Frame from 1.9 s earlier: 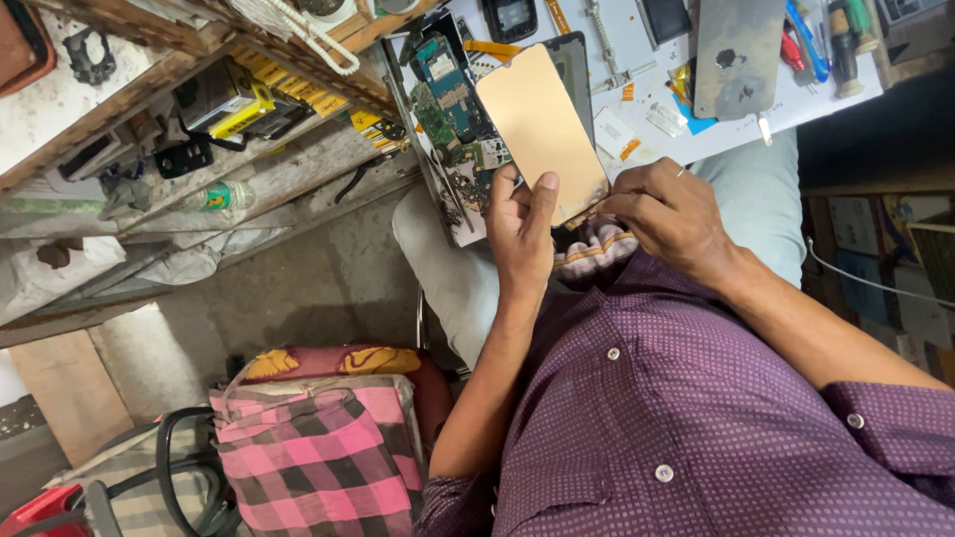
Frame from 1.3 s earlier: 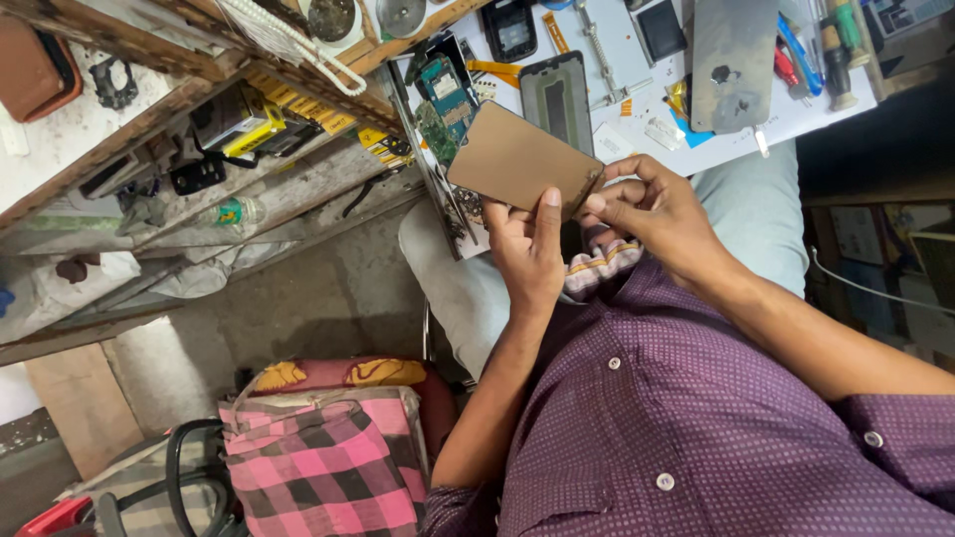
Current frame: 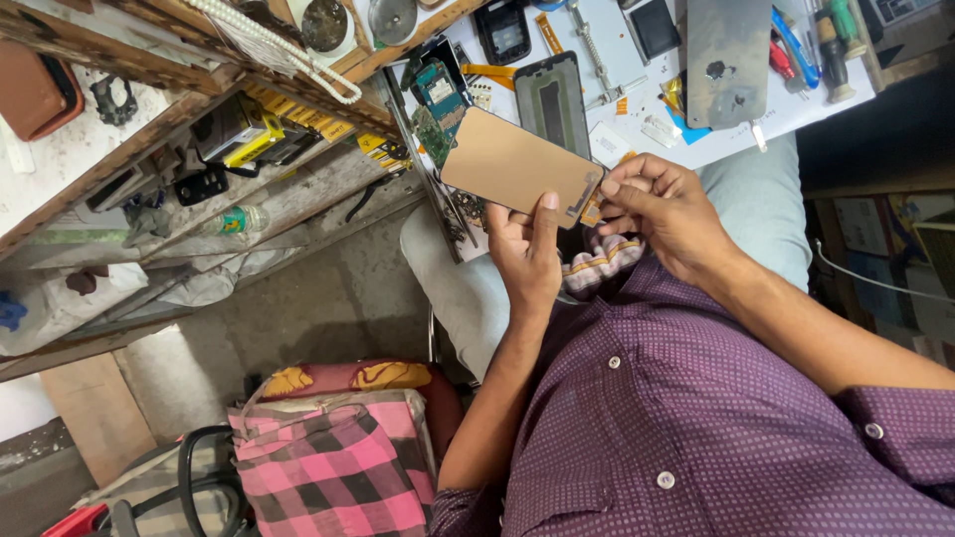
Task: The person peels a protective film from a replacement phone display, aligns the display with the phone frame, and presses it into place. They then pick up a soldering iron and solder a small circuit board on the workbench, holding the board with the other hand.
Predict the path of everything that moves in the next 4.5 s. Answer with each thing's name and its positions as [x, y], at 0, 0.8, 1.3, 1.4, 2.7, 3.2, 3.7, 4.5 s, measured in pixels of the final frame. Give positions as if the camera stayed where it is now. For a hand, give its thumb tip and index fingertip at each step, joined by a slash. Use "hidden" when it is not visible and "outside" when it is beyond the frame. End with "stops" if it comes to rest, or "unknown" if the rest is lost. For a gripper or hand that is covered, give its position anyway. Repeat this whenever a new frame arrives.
replacement phone display with copper-colored back: [521, 167] [521, 169] [516, 169] [517, 167] [537, 170] [573, 182] [546, 161] [567, 148]
left hand: [548, 200]/[526, 178] [548, 201]/[526, 179] [541, 200]/[519, 176] [539, 199]/[521, 173] [544, 202]/[541, 183] [574, 213]/[574, 195] [551, 196]/[548, 173] [566, 178]/[568, 169]
right hand: [615, 184]/[610, 181] [613, 188]/[606, 178] [605, 199]/[600, 165] [606, 198]/[601, 166] [617, 193]/[608, 198] [607, 142]/[599, 148] [629, 195]/[617, 200] [613, 231]/[603, 191]

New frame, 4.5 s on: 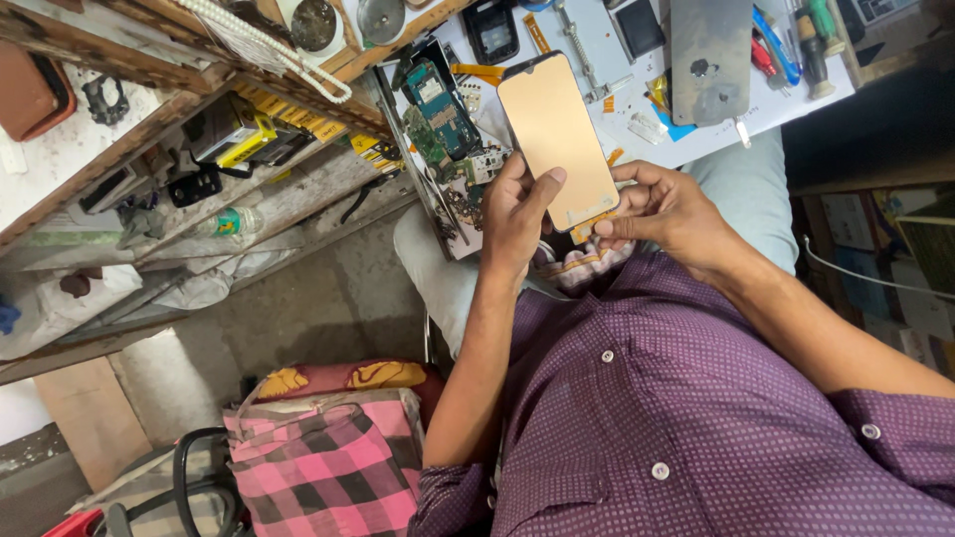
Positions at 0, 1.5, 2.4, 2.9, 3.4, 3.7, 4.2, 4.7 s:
replacement phone display with copper-colored back: [558, 142] [620, 174] [623, 163] [607, 188] [599, 186] [606, 168] [600, 183] [622, 217]
left hand: [557, 171]/[559, 163] [586, 197]/[597, 206] [594, 220]/[591, 206] [541, 175]/[546, 164] [539, 175]/[542, 165] [536, 171]/[525, 130] [581, 180]/[576, 167] [604, 184]/[597, 151]
right hand: [606, 224]/[595, 185] [659, 123]/[638, 146] [658, 128]/[656, 79] [663, 200]/[674, 199] [657, 211]/[662, 211] [659, 205]/[664, 205] [675, 170]/[666, 147] [639, 160]/[641, 126]

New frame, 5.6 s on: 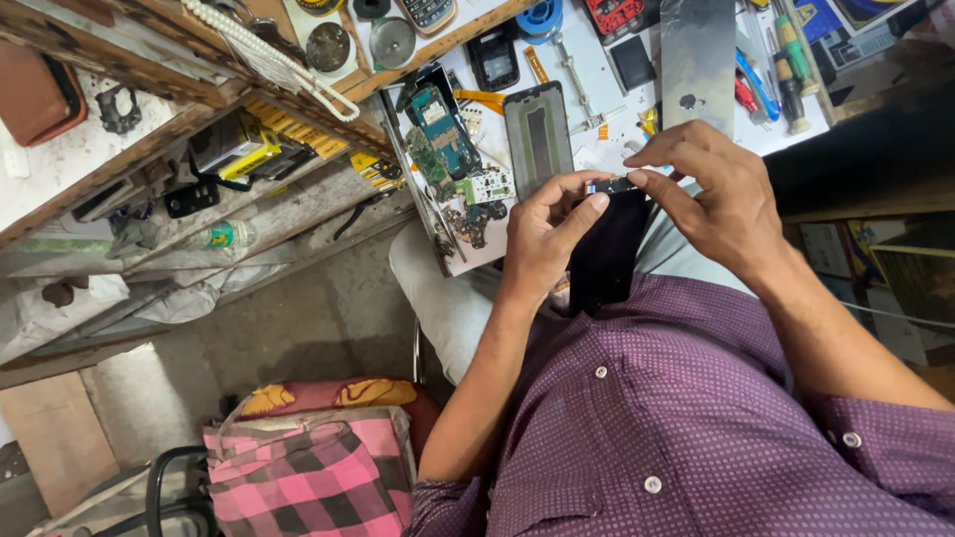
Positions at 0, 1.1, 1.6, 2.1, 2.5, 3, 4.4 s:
replacement phone display with copper-colored back: [607, 243] [599, 235] [591, 213] [591, 204] [603, 193] [611, 167] [627, 121]
left hand: [602, 201]/[604, 179] [574, 185]/[573, 164] [542, 173]/[539, 150] [512, 167]/[516, 166] [508, 182]/[513, 194] [520, 195]/[496, 172] [519, 172]/[514, 148]
right hand: [638, 180]/[638, 162] [667, 155]/[668, 167] [631, 235]/[616, 213] [635, 239]/[630, 203] [661, 184]/[680, 194] [683, 166]/[676, 147] [652, 151]/[654, 112]

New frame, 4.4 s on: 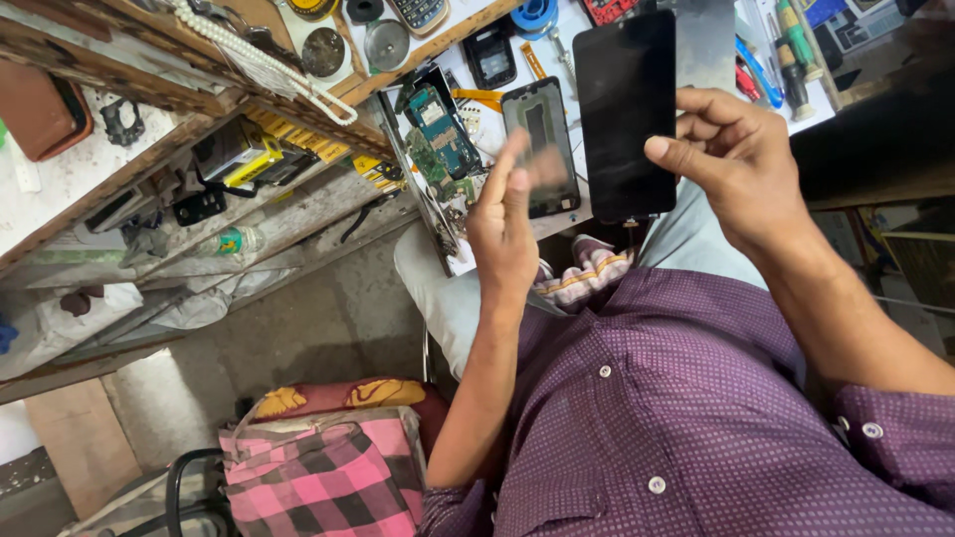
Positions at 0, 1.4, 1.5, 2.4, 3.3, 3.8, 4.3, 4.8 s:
replacement phone display with copper-colored back: [627, 116] [592, 184] [594, 194] [608, 205] [610, 207] [613, 211] [612, 208] [635, 203]
left hand: [518, 172]/[513, 148] [562, 174]/[562, 160] [552, 172]/[550, 151] [535, 159]/[552, 155] [549, 167]/[558, 166] [554, 171]/[561, 161] [558, 172]/[563, 159] [571, 178]/[566, 172]
right hand: [652, 146]/[654, 106] [630, 203]/[624, 180] [633, 209]/[625, 185] [643, 216]/[635, 198] [640, 219]/[634, 201] [645, 219]/[634, 201] [646, 217]/[635, 195] [672, 208]/[662, 190]

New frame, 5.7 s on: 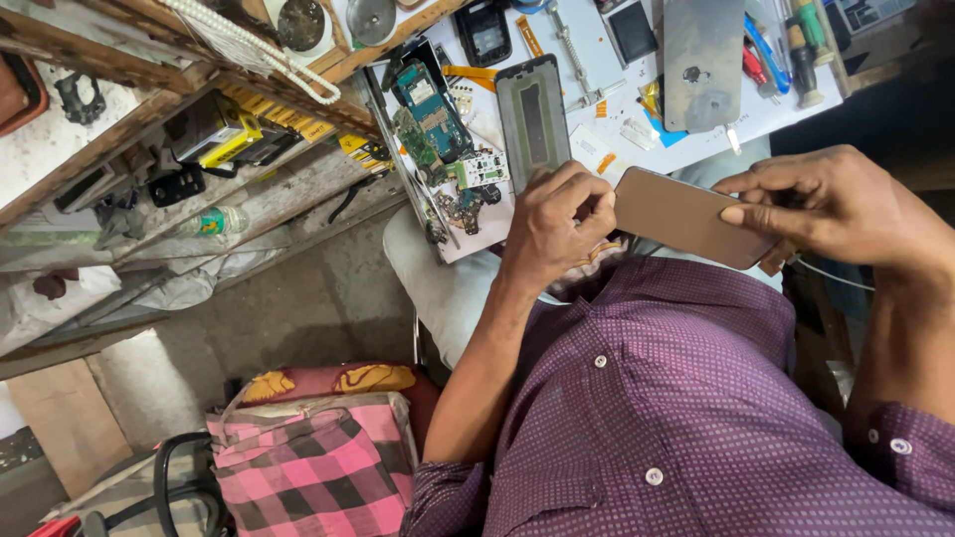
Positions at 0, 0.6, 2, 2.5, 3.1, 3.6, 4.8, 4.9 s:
replacement phone display with copper-colored back: [691, 218] [673, 209] [700, 181] [821, 125] [775, 144] [758, 132] [642, 135] [619, 124]
left hand: [604, 198]/[601, 196] [596, 179]/[602, 182] [554, 155]/[566, 154] [550, 137]/[548, 136] [577, 139]/[573, 138] [589, 164]/[568, 129] [629, 176]/[627, 162] [613, 168]/[610, 163]
right hand: [727, 215]/[722, 194] [716, 211]/[698, 191] [743, 187]/[734, 163] [855, 156]/[841, 140] [814, 169]/[806, 154] [798, 157]/[787, 137] [678, 165]/[669, 139] [654, 158]/[647, 125]

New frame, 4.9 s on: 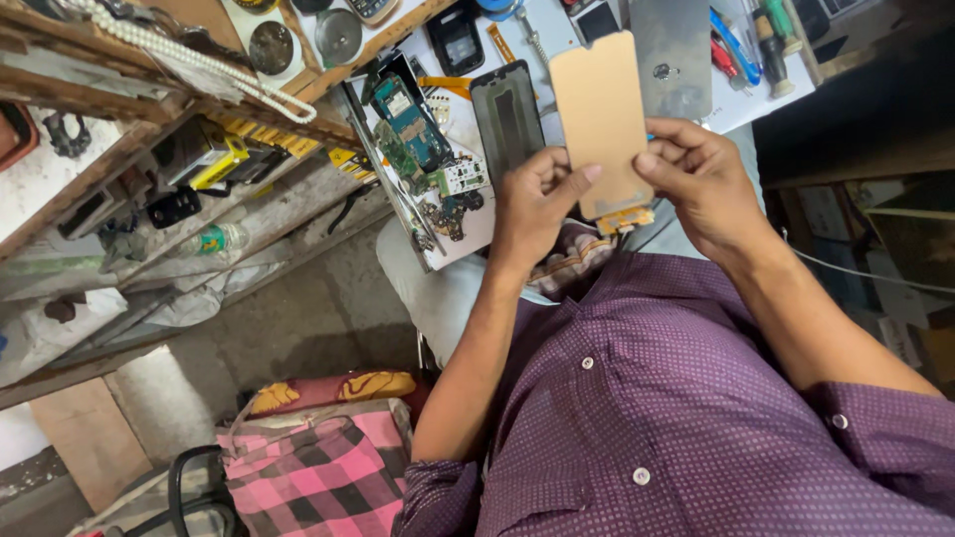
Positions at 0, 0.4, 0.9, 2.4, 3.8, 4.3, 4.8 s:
replacement phone display with copper-colored back: [601, 125] [577, 114] [573, 117] [531, 151] [454, 133] [578, 141] [559, 138]
left hand: [598, 169]/[595, 164] [574, 162]/[573, 162] [569, 158]/[569, 162] [517, 184]/[526, 174] [458, 184]/[462, 174] [538, 182]/[531, 171] [512, 149]/[476, 119]
right hand: [639, 157]/[630, 125] [616, 204]/[606, 131] [614, 202]/[606, 139] [572, 202]/[559, 180] [666, 108]/[671, 95] [587, 153]/[578, 120] [565, 148]/[562, 124]

